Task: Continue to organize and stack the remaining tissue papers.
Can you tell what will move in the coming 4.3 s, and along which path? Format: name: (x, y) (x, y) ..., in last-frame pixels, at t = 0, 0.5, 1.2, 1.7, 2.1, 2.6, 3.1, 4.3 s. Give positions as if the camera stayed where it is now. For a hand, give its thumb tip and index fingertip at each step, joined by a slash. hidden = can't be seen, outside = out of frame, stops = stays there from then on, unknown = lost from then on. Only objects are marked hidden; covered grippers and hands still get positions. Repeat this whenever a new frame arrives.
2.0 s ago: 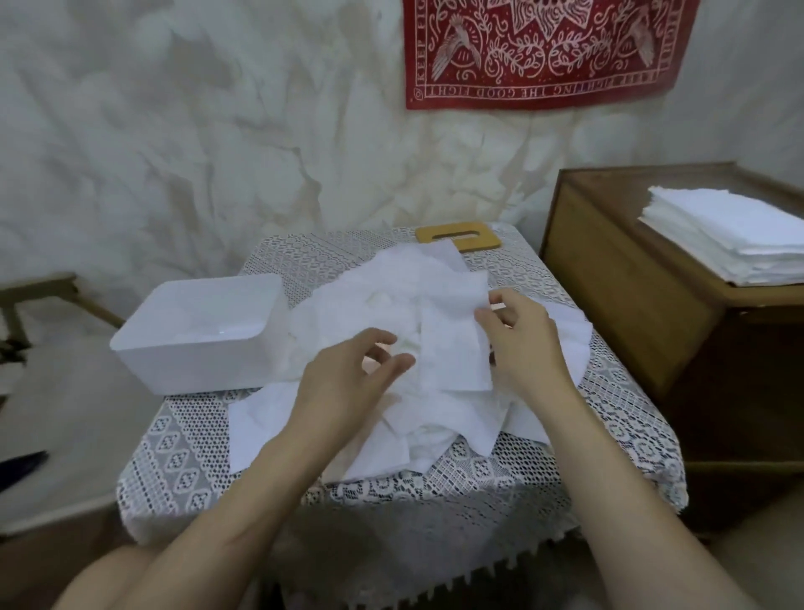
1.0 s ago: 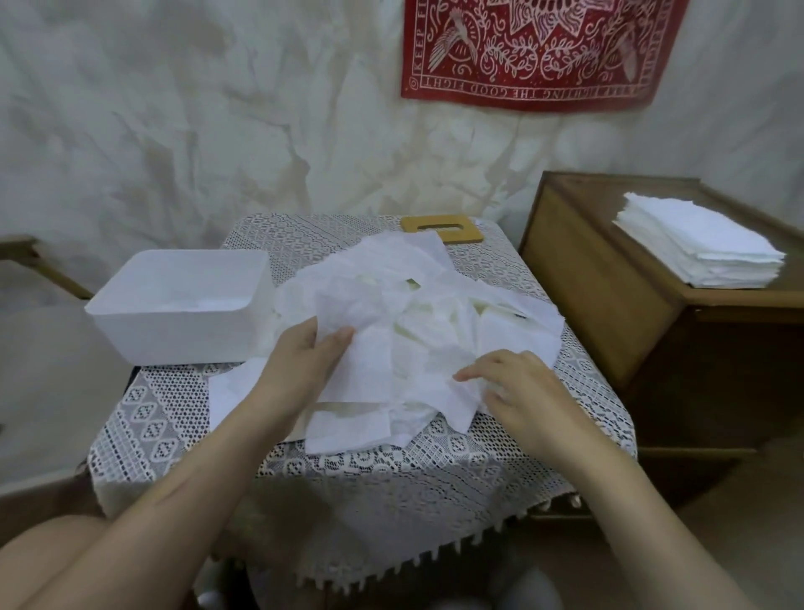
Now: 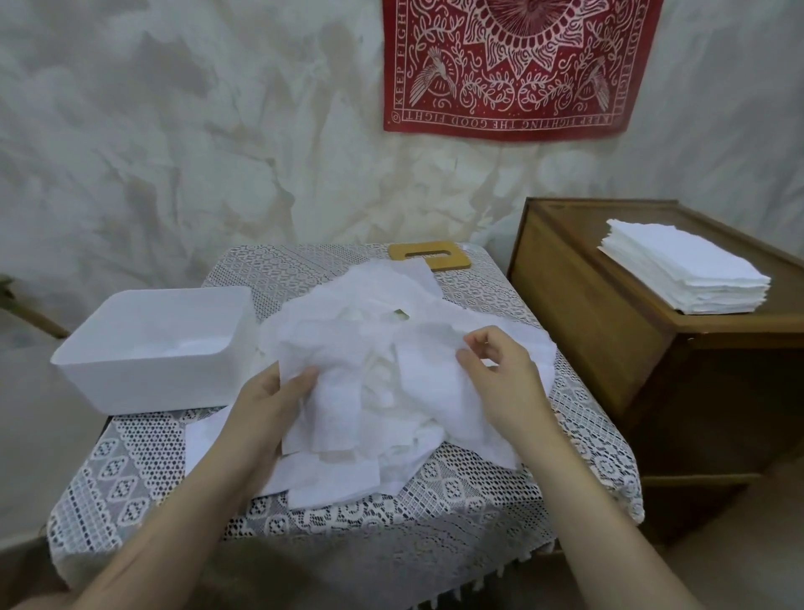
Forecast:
stack of folded white tissues: (323, 385) (334, 380) (345, 380) (340, 375) (338, 381) (332, 376) (338, 380) (322, 377)
folded white tissue: (440, 380) (411, 337) (353, 380) hidden hidden hidden hidden hidden
folded white tissue: hidden hidden hidden (432, 407) (425, 403) (439, 375) (428, 384) (424, 388)
left hand: (311, 370)/(328, 359) (317, 355)/(334, 341) (333, 359)/(347, 348) (328, 357)/(340, 353) (324, 363)/(337, 357) (319, 359)/(334, 356) (325, 362)/(338, 359) (309, 362)/(321, 354)
right hand: (458, 347)/(461, 353) (432, 307)/(435, 306) (371, 341)/(378, 350) (423, 343)/(426, 365) (415, 411)/(428, 397) (445, 352)/(445, 374) (423, 430)/(441, 356) (477, 409)/(435, 392)

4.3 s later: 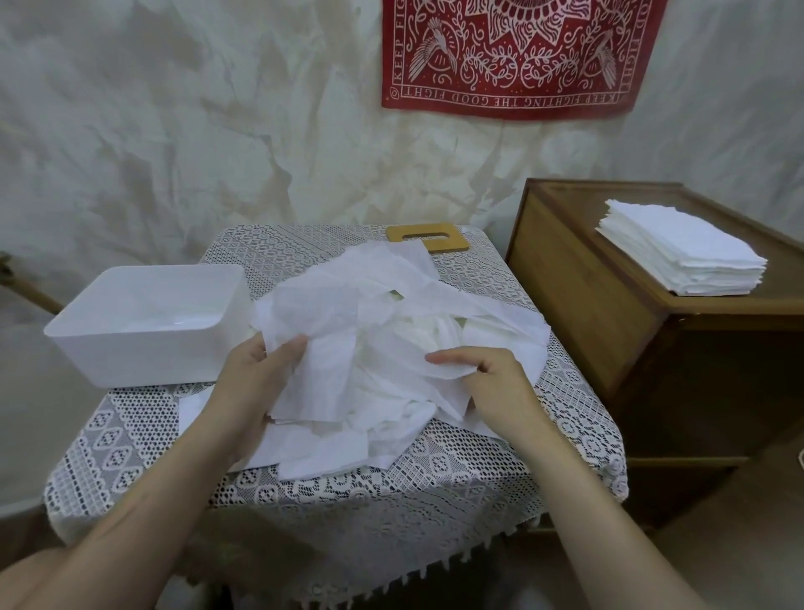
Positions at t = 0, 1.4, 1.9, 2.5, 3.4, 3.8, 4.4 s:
stack of folded white tissues: (313, 353) (330, 357) (334, 359) (344, 364) (351, 362) (348, 365) (344, 371)
folded white tissue: (415, 366) (423, 375) (355, 353) (353, 362) (360, 363) hidden hidden
left hand: (300, 338)/(312, 332) (316, 341)/(327, 327) (330, 329)/(349, 322) (331, 339)/(343, 332) (346, 328)/(353, 318) (342, 343)/(346, 334) (333, 351)/(343, 340)
right hand: (467, 387)/(425, 370) (403, 350)/(407, 355) (349, 320)/(364, 326) (362, 317)/(386, 307) (370, 324)/(379, 339) (396, 327)/(396, 336) (501, 342)/(507, 346)

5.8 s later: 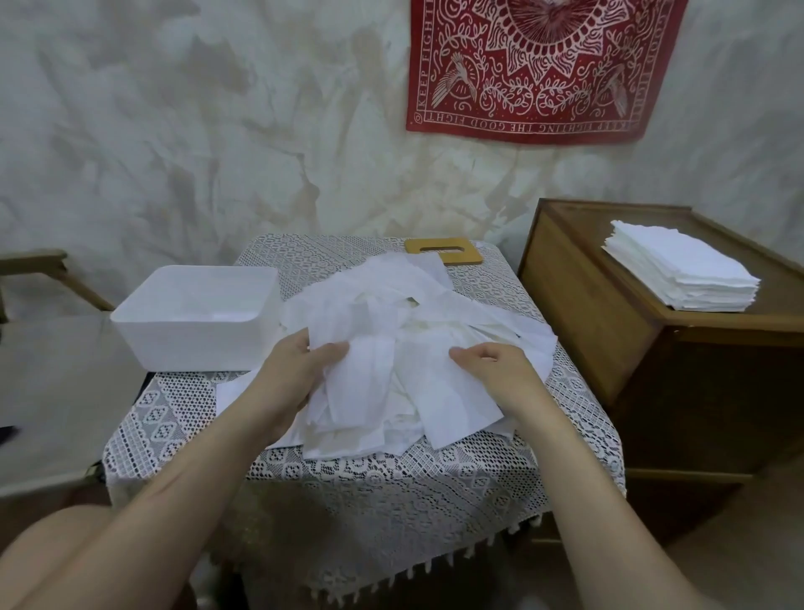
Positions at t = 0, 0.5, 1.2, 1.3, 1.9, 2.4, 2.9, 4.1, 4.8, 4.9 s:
stack of folded white tissues: (356, 362) (351, 366) (367, 366) (363, 361) (336, 348) (325, 345) (320, 342) (330, 324) (333, 337) (334, 336)
folded white tissue: (448, 384) (416, 334) (372, 367) (368, 360) hidden hidden hidden hidden hidden hidden
folded white tissue: hidden hidden hidden hidden (438, 388) (436, 388) (442, 339) (409, 313) (402, 331) (402, 331)
left hand: (343, 347)/(353, 337) (351, 345)/(361, 335) (354, 341)/(363, 332) (352, 333)/(362, 327) (325, 338)/(333, 331) (314, 337)/(324, 329) (311, 331)/(322, 326) (318, 318)/(329, 309) (322, 329)/(331, 324) (322, 329)/(331, 323)
right hand: (449, 348)/(456, 359) (430, 320)/(431, 320) (379, 336)/(394, 334) (380, 337)/(385, 346) (447, 390)/(453, 378) (443, 365)/(451, 367) (454, 305)/(455, 310) (417, 304)/(426, 304) (415, 321)/(423, 327) (417, 321)/(422, 326)

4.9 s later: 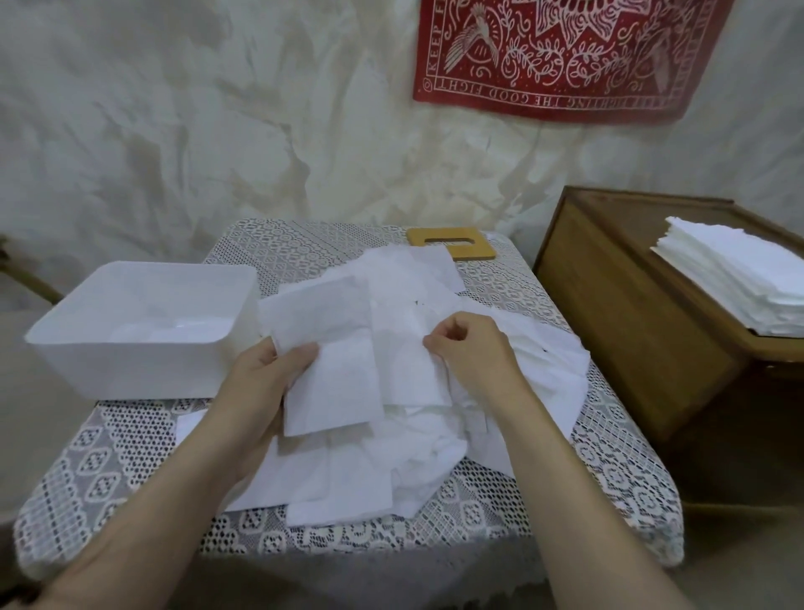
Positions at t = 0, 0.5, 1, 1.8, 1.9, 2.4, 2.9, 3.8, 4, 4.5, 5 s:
stack of folded white tissues: (327, 356) (325, 348) (325, 346) (327, 354) (327, 353) (334, 364) (346, 362) (362, 380) (356, 380) (321, 363) (319, 366)
folded white tissue: (410, 347) (425, 343) (451, 321) (423, 352) (425, 351) (453, 394) (395, 356) (368, 379) (362, 380) hidden hidden
left hand: (312, 347)/(323, 339) (310, 342)/(323, 329) (310, 340)/(323, 331) (312, 346)/(323, 338) (312, 346)/(323, 337) (321, 352)/(331, 336) (327, 336)/(349, 329) (341, 356)/(353, 339) (347, 361)/(356, 346) (310, 348)/(319, 342) (308, 353)/(319, 345)
right hand: (428, 334)/(434, 341) (437, 344)/(441, 349) (466, 318)/(455, 322) (434, 343)/(448, 354) (435, 332)/(444, 342) (446, 374)/(450, 380) (406, 343)/(402, 340) (384, 345)/(385, 349) (374, 349)/(373, 354) (432, 337)/(438, 348) (433, 350)/(441, 358)

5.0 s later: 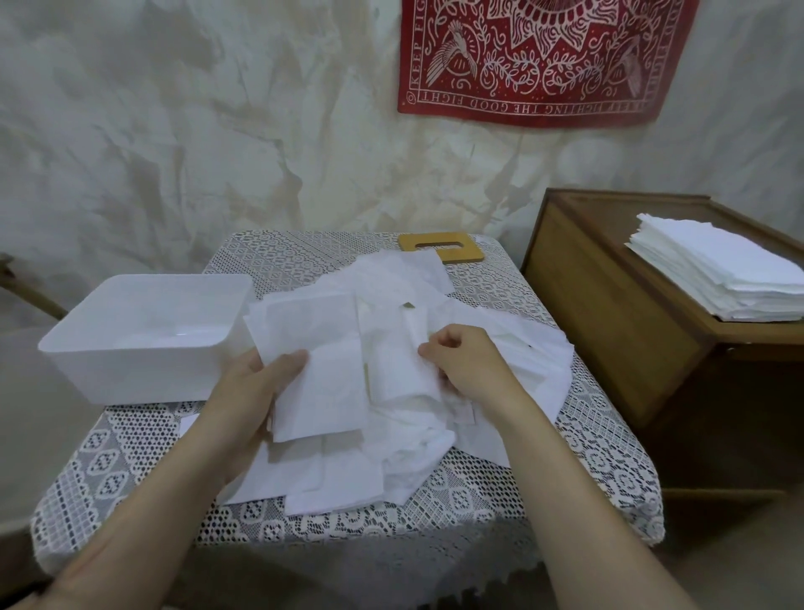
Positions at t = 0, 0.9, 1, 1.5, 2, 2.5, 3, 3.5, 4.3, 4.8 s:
stack of folded white tissues: (313, 366) (338, 331) (340, 332) (337, 341) (322, 358) (310, 369) (299, 380) (305, 372) (347, 378) (348, 381)
folded white tissue: (402, 352) (411, 270) (414, 255) (415, 287) (434, 274) (416, 369) (402, 385) (414, 358) (356, 377) (356, 381)
left hand: (303, 354)/(313, 346) (326, 319)/(337, 314) (327, 321)/(338, 316) (327, 326)/(340, 323) (307, 346)/(315, 336) (298, 354)/(308, 345) (287, 365)/(297, 357) (287, 354)/(296, 340) (335, 364)/(338, 346) (339, 364)/(344, 352)
right hand: (422, 348)/(429, 355) (426, 262)/(432, 268) (431, 250)/(438, 251) (437, 296)/(453, 289) (438, 280)/(429, 275) (438, 351)/(454, 374) (414, 364)/(424, 373) (434, 343)/(437, 355) (374, 349)/(386, 359) (389, 358)/(392, 357)

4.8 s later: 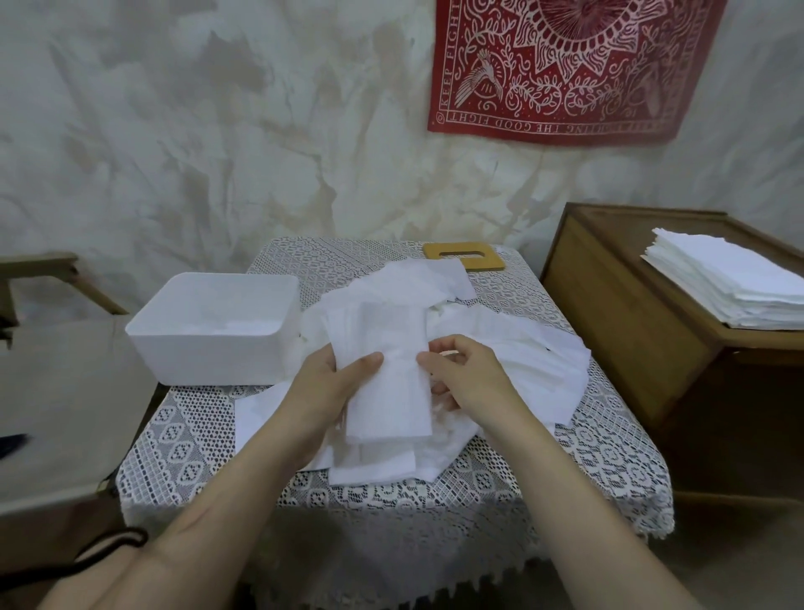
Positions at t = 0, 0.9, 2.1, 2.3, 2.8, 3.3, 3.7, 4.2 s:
stack of folded white tissues: (383, 371) (362, 358) (361, 366) (363, 364) (357, 362) (356, 358) (351, 359) (351, 363)
folded white tissue: hidden (448, 384) (446, 380) (449, 377) (444, 376) (471, 374) (493, 350) (473, 346)
left hand: (377, 355)/(381, 346) (352, 356)/(354, 343) (351, 363)/(359, 351) (353, 359)/(359, 347) (347, 357)/(355, 345) (343, 354)/(350, 343) (339, 356)/(346, 348) (339, 360)/(346, 350)
right hand: (420, 352)/(423, 352) (467, 404)/(471, 399) (471, 383)/(471, 392) (469, 375)/(473, 380) (443, 352)/(441, 351) (467, 327)/(480, 348) (511, 327)/(509, 335) (488, 323)/(485, 330)

